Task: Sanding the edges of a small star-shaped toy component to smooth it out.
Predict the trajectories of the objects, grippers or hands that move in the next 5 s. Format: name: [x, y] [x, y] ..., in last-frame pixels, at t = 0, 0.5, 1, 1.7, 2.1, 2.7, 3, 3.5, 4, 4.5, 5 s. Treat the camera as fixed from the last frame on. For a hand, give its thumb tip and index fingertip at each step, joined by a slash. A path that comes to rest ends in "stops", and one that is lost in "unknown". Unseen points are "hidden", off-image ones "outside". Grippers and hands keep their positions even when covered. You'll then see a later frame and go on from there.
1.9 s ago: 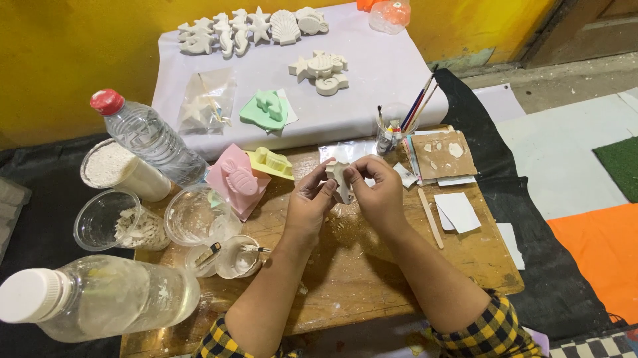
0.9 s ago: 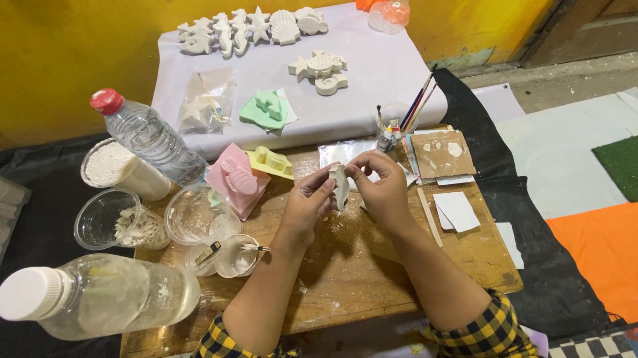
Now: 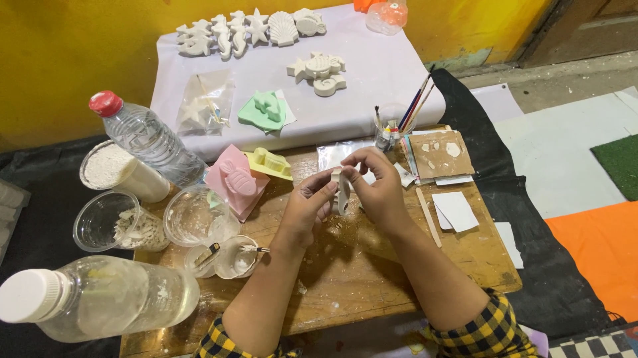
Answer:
white plaster seahorse figure: [341, 190] [340, 194] [337, 185] [316, 184] [311, 184] [312, 183] [310, 184] [316, 194] [319, 191] [315, 183] [319, 183]
small gray-green sandpaper piece: [366, 206] [366, 206] [366, 206] [366, 206] [362, 202] [357, 196] [349, 196] [353, 189] [350, 188] [350, 178] [348, 182]
left hand: [333, 183]/[335, 171] [335, 184]/[337, 172] [328, 181]/[330, 167] [310, 173]/[312, 165] [322, 180]/[314, 172] [324, 180]/[319, 170] [313, 173]/[320, 173] [296, 166]/[325, 176] [309, 171]/[326, 175] [318, 178]/[323, 169] [329, 192]/[322, 162]
right hand: [340, 166]/[341, 166] [334, 172]/[337, 172] [325, 187]/[329, 163] [363, 179]/[365, 185] [368, 212]/[373, 203] [354, 181]/[346, 178] [351, 186]/[342, 165] [354, 174]/[346, 169] [358, 171]/[346, 169] [355, 179]/[349, 163] [351, 183]/[350, 157]

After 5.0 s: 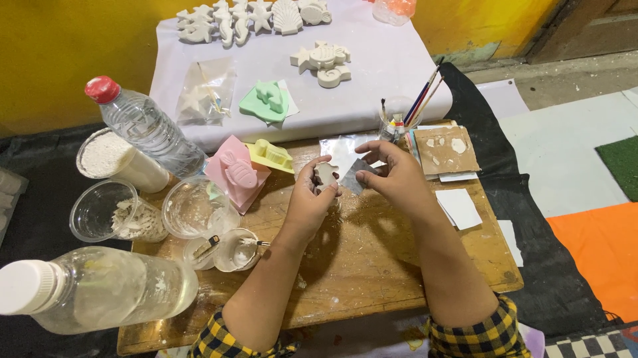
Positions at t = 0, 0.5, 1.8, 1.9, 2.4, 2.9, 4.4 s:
white plaster seahorse figure: [325, 176] [318, 177] [327, 189] stops
small gray-green sandpaper piece: [357, 176] [354, 164] [335, 190] [335, 191] [336, 192] [338, 191] [347, 182]
left hand: [335, 186]/[328, 155] [327, 170]/[329, 166] [320, 172]/[331, 174] [320, 171]/[330, 175] [319, 174]/[329, 175] [324, 174]/[335, 176] [316, 173]/[329, 174]
right hand: [358, 178]/[358, 151] [357, 171]/[362, 160] [338, 179]/[344, 175] [338, 179]/[345, 180] [339, 179]/[346, 184] [339, 174]/[348, 180] [345, 178]/[352, 176]

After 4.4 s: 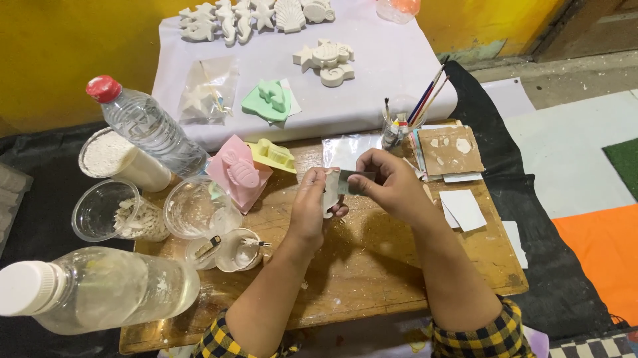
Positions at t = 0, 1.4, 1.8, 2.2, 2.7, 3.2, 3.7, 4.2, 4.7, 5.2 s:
white plaster seahorse figure: [330, 191] [335, 195] [339, 201] [337, 198] [343, 199] [340, 198] [344, 199] [343, 195] [336, 190] [344, 191]
small gray-green sandpaper piece: [351, 181] [377, 163] [350, 186] [345, 193] [351, 194] [348, 195] [351, 194] [352, 195] [369, 164] [350, 177]
left hand: [319, 172]/[332, 173] [324, 174]/[341, 173] [331, 177]/[344, 178] [330, 176]/[343, 179] [339, 178]/[351, 185] [333, 177]/[344, 181] [339, 177]/[347, 182] [336, 177]/[346, 180] [319, 171]/[343, 163] [326, 175]/[338, 163]
right hand: [349, 177]/[356, 175] [379, 153]/[382, 155] [349, 182]/[357, 180] [352, 187]/[358, 184] [351, 184]/[361, 181] [354, 192]/[363, 189] [353, 183]/[362, 183] [352, 185]/[360, 182] [372, 157]/[373, 154] [351, 167]/[356, 169]

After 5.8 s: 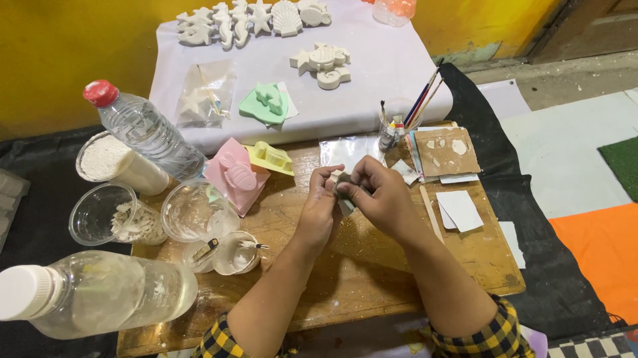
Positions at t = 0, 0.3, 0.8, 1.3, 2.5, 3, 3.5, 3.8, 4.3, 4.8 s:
white plaster seahorse figure: [337, 185] [337, 185] [340, 187] [342, 186] [347, 195] [344, 197] [341, 188] [339, 187] stops
small gray-green sandpaper piece: [346, 196] [347, 196] [348, 199] [350, 195] [366, 170] [351, 191] [348, 201] stops
right hand: [340, 185]/[351, 185] [344, 186]/[352, 187] [345, 194]/[354, 192] [345, 186]/[356, 187] [364, 162]/[373, 168] [346, 183]/[356, 184] [345, 188]/[353, 189] [344, 194]/[350, 195] [338, 198]/[346, 200] [338, 194]/[348, 194]

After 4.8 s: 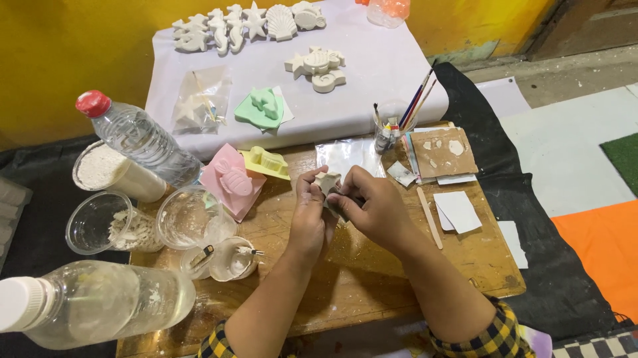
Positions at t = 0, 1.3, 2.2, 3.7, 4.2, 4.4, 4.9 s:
small gray-green sandpaper piece: [338, 208] [340, 202] [339, 199] [341, 204] [342, 207] [352, 206] [342, 191]
left hand: [310, 183]/[322, 169] [309, 186]/[324, 170] [314, 184]/[331, 169] [313, 185]/[334, 171] [313, 185]/[335, 171] [295, 180]/[313, 164] [309, 183]/[328, 163]
right hand: [331, 197]/[340, 196] [333, 191]/[343, 195] [337, 198]/[350, 201] [337, 204]/[353, 209] [337, 200]/[351, 206] [343, 194]/[351, 202] [338, 190]/[345, 189]

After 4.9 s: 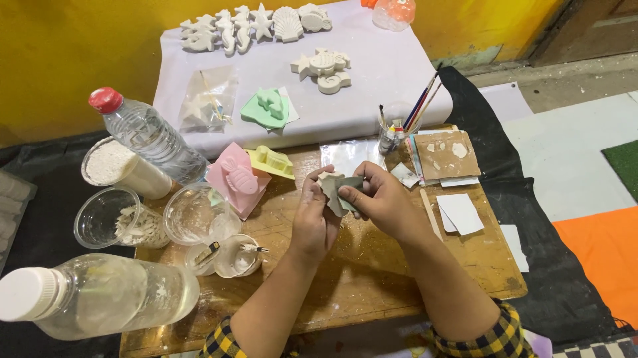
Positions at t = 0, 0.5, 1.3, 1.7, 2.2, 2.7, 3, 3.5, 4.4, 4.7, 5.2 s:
white plaster seahorse figure: [328, 191] [321, 188] [310, 183] [321, 187] [327, 190] [334, 193] [335, 192] [334, 194] [337, 196] [338, 196] [318, 186]
small gray-green sandpaper piece: [346, 191] [337, 203] [347, 207] [337, 206] [341, 207] [350, 205] [353, 205] [350, 198] [353, 194] [354, 193] [351, 210]
left hand: [313, 182]/[333, 162] [302, 181]/[317, 163] [289, 176]/[304, 160] [301, 179]/[322, 163] [311, 182]/[330, 166] [316, 183]/[335, 169] [314, 184]/[334, 168] [316, 185]/[334, 170] [321, 186]/[338, 170] [321, 188]/[337, 173] [299, 176]/[314, 158]
right hand: [342, 190]/[349, 189] [332, 204]/[342, 203] [342, 204]/[346, 201] [329, 204]/[341, 202] [337, 200]/[350, 198] [341, 202]/[355, 200] [343, 202]/[356, 201] [343, 193]/[356, 193] [345, 183]/[356, 188] [345, 185]/[357, 191] [344, 199]/[351, 201]

